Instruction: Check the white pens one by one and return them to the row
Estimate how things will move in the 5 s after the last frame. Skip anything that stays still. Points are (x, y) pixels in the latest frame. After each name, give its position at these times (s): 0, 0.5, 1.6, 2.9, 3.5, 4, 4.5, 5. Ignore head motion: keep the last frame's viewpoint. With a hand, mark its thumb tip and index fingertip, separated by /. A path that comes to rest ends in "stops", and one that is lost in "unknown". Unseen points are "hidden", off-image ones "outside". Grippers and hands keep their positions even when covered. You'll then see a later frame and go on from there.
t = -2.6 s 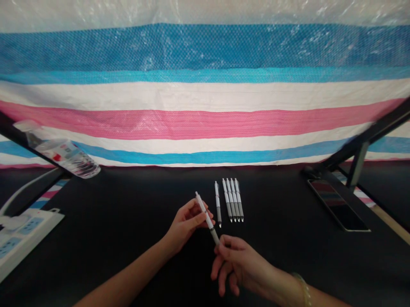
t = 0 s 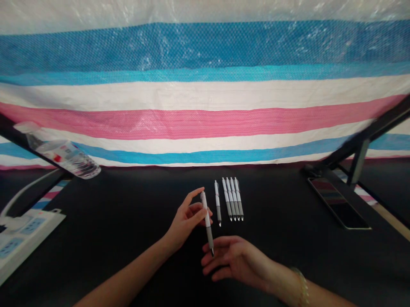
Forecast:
white pen with gray grip: (208, 222) (209, 207) (214, 203) stops
white pen with gray grip: (227, 200) (227, 200) (227, 201) (214, 232) (213, 230) stops
left hand: (209, 209)/(203, 190) (212, 197)/(205, 181) (208, 223)/(215, 222) (211, 219)/(216, 213) (211, 218)/(212, 215) (210, 214)/(210, 211) stops
right hand: (224, 264)/(205, 251) (221, 263)/(206, 263) (230, 225)/(220, 223) (218, 256)/(212, 280) (221, 250)/(220, 273) (217, 248)/(215, 264) (216, 247)/(212, 254) (218, 246)/(214, 252)

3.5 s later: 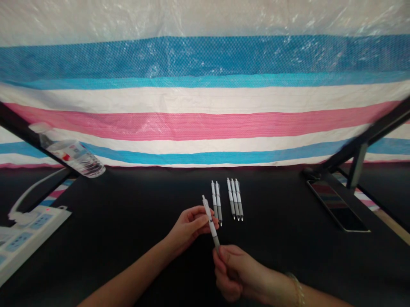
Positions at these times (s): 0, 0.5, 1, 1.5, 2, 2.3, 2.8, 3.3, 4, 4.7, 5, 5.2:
white pen with gray grip: (213, 228) (211, 228) (212, 228) (212, 226) (211, 226) (211, 226) (204, 224) (205, 224) (211, 230) (209, 223) stops
left hand: (211, 216)/(213, 214) (210, 212)/(211, 210) (211, 213)/(213, 211) (211, 212)/(211, 209) (210, 211)/(210, 208) (209, 211)/(210, 208) (198, 198)/(198, 195) (200, 200)/(199, 197) (211, 216)/(209, 216) (208, 212)/(206, 211) stops
right hand: (220, 248)/(220, 271) (216, 246)/(214, 261) (216, 244)/(212, 252) (217, 244)/(214, 250) (216, 249)/(212, 252) (216, 249)/(214, 252) (215, 269)/(217, 257) (214, 266)/(219, 255) (215, 253)/(220, 253) (216, 245)/(215, 251) (215, 248)/(215, 251) (218, 239)/(210, 252)

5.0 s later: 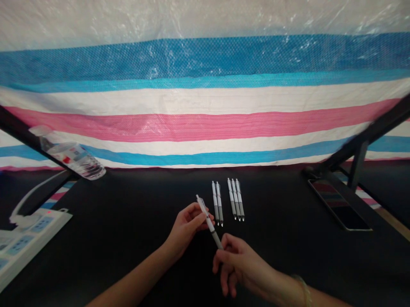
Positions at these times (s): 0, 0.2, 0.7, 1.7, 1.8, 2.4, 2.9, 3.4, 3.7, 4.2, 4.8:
white pen with gray grip: (211, 224) (210, 224) (211, 223) (208, 229) (208, 227) (207, 227) (208, 213) (212, 203) stops
white pen with gray grip: (232, 199) (232, 199) (232, 199) (232, 199) (232, 199) (232, 199) (232, 199) (232, 199) (232, 199) (233, 208) (219, 223)
left hand: (210, 213)/(208, 212) (209, 212)/(207, 212) (209, 212)/(207, 211) (210, 213)/(204, 196) (209, 212)/(202, 193) (208, 211)/(203, 195) (210, 200)/(204, 183) (211, 199)/(210, 185) (210, 216)/(208, 204) (206, 215)/(206, 207) (205, 209)/(210, 213)
right hand: (217, 249)/(217, 252) (220, 240)/(212, 253) (217, 247)/(218, 255) (226, 269)/(204, 253) (227, 269)/(204, 253) (227, 269)/(205, 254) (227, 269)/(206, 259) (231, 255)/(218, 250) (236, 225)/(224, 217) (235, 223)/(225, 223) (236, 229)/(242, 234)

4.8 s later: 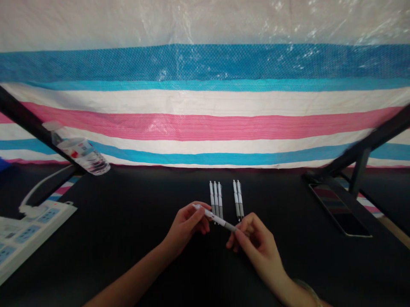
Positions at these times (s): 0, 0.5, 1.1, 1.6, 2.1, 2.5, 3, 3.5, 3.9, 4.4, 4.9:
white pen with gray grip: (219, 221) (213, 232) (213, 231) (211, 231) (211, 230) (210, 230) (210, 229) (208, 230) (204, 227) (209, 231) (211, 235)
left hand: (206, 207)/(211, 212) (206, 207)/(210, 207) (210, 211)/(210, 212) (208, 209)/(209, 209) (208, 208)/(209, 208) (208, 207)/(209, 207) (207, 206)/(208, 206) (202, 202)/(203, 201) (194, 193)/(194, 192) (205, 204)/(206, 204) (209, 210)/(210, 212)
right hand: (236, 228)/(242, 233) (220, 252)/(207, 260) (220, 250)/(224, 266) (218, 245)/(209, 258) (218, 244)/(212, 255) (217, 249)/(215, 254) (217, 251)/(216, 253) (214, 267)/(219, 259) (215, 275)/(219, 261) (215, 267)/(221, 257) (215, 253)/(215, 264)

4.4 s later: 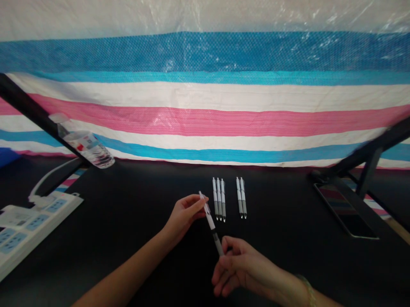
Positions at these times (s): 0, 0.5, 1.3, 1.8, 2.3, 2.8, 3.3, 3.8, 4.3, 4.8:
white pen with gray grip: (212, 226) (214, 230) (212, 222) (212, 223) (213, 222) (212, 220) (210, 222) (210, 223) (210, 213) (212, 200)
left hand: (208, 199)/(209, 200) (212, 206)/(213, 208) (208, 201)/(209, 202) (208, 201)/(208, 202) (209, 201)/(210, 202) (214, 207)/(211, 190) (213, 206)/(207, 190) (212, 206)/(206, 193) (212, 199)/(205, 186) (213, 192)/(211, 179)
right hand: (218, 261)/(223, 252) (218, 248)/(217, 258) (219, 244)/(219, 254) (221, 240)/(215, 253) (218, 245)/(224, 253) (218, 251)/(214, 253) (223, 255)/(213, 247) (225, 255)/(214, 247) (227, 261)/(212, 253) (234, 249)/(221, 244)

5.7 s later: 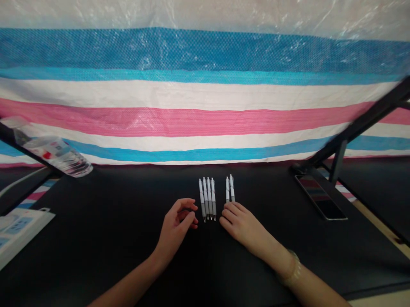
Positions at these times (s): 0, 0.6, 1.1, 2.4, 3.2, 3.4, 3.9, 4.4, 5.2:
white pen with gray grip: (228, 196) (245, 203) (208, 221) (203, 227) (204, 226) (203, 225) (204, 227) stops
left hand: (196, 212)/(195, 204) (198, 212)/(196, 204) (195, 206)/(196, 209) (199, 210)/(202, 212) (200, 210)/(201, 212) (200, 209)/(201, 211) (202, 211)/(204, 214) (200, 206)/(202, 209) (198, 205)/(201, 207)
right hand: (222, 220)/(223, 224) (258, 204)/(263, 205) (235, 234)/(238, 235) (208, 242)/(212, 258) (209, 240)/(213, 256) (208, 242)/(209, 259) (211, 243)/(215, 260) (211, 239)/(204, 257) (210, 244)/(206, 259)

